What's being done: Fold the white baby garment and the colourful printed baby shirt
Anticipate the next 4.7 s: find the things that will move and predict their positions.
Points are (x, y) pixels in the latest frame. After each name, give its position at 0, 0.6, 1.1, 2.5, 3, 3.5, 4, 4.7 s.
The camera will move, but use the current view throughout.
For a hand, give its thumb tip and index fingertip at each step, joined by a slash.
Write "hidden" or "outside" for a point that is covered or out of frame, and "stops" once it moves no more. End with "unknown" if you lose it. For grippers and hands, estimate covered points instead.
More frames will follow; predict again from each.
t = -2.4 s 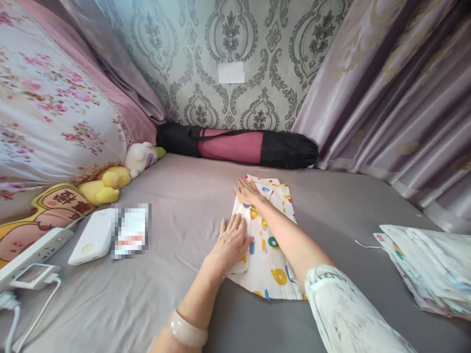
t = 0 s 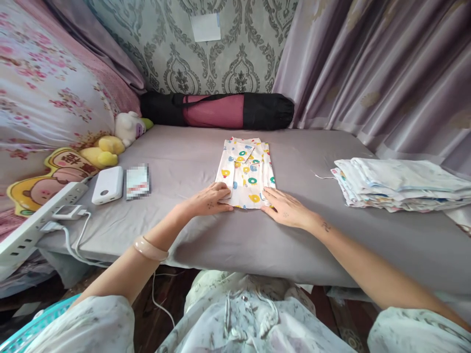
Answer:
colourful printed baby shirt: (246, 175) (247, 173) (247, 165) stops
left hand: (233, 208)/(231, 199) (222, 197)/(232, 197) (225, 181)/(219, 188) (242, 186)/(241, 173) (238, 183)/(238, 174) (230, 184)/(228, 172) (233, 187)/(231, 173) (238, 184)/(239, 185)
right hand: (263, 207)/(260, 193) (282, 210)/(263, 199) (272, 192)/(270, 194) (245, 187)/(242, 174) (249, 185)/(246, 174) (261, 185)/(260, 173) (260, 185)/(260, 173) (247, 189)/(243, 179)

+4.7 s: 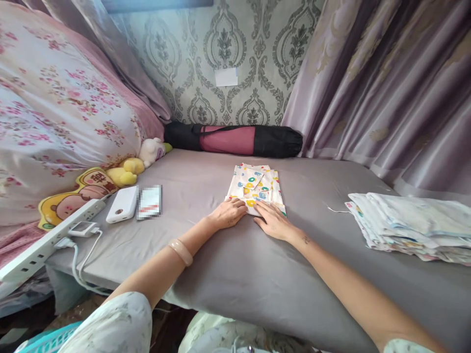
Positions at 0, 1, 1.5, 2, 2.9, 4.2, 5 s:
colourful printed baby shirt: (255, 190) (257, 190) (257, 205) (257, 191) stops
left hand: (247, 213)/(247, 212) (221, 204)/(234, 201) (222, 220)/(229, 219) (231, 184)/(233, 186) (234, 181)/(233, 183) unknown
right hand: (256, 219)/(251, 207) (293, 214)/(273, 205) (301, 235)/(280, 225) (282, 189)/(282, 194) (281, 186)/(281, 186) (255, 188)/(253, 180) (258, 186)/(257, 179)

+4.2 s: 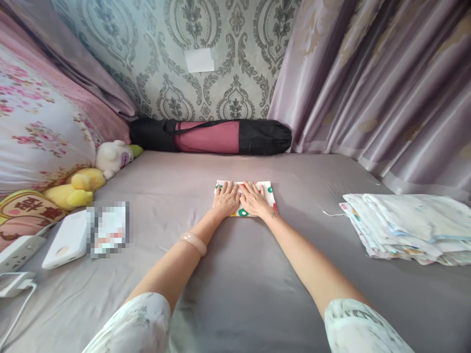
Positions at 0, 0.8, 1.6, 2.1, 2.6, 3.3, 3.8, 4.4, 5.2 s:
right hand: (243, 195)/(240, 185) (246, 192)/(245, 183) (255, 190)/(259, 182) (251, 199)/(256, 188) (234, 197)/(237, 185) (233, 190)/(237, 182) (231, 190)/(234, 182) (220, 192)/(225, 182) (216, 189)/(218, 180)

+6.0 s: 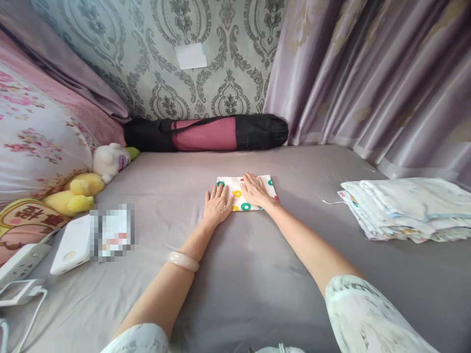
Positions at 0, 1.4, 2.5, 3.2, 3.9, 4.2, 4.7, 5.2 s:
colourful printed baby shirt: (246, 193) (246, 193) (246, 194) (245, 158) (244, 188) stops
left hand: (232, 196)/(227, 187) (241, 189)/(238, 183) (231, 182)/(228, 181) unknown
right hand: (242, 184)/(244, 176) (256, 188)/(254, 183) (256, 182)/(257, 179) (270, 154)/(263, 152) (266, 196)/(258, 198) (276, 205)/(258, 203) (248, 187)/(246, 177) (246, 190)/(244, 181)

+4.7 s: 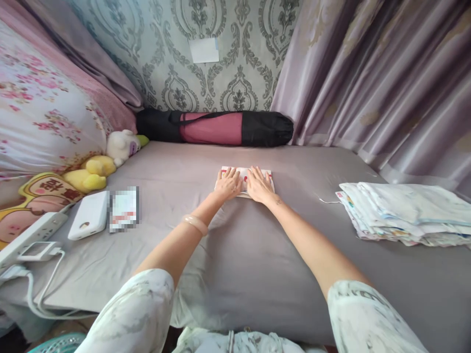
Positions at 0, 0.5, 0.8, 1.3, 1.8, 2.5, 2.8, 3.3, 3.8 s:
left hand: (241, 181)/(241, 174) (242, 185)/(239, 176) (241, 178)/(240, 176) (241, 177)/(243, 171) (243, 177)/(245, 171) (241, 176)/(231, 169) (237, 176)/(232, 170) (232, 182)/(227, 174) (232, 184)/(230, 175)
right hand: (249, 181)/(247, 172) (246, 183)/(246, 175) (247, 178)/(246, 172) (246, 178)/(244, 170) (248, 177)/(249, 170) (254, 177)/(262, 171) (257, 174)/(264, 169) (258, 181)/(263, 174) (251, 177)/(256, 171)

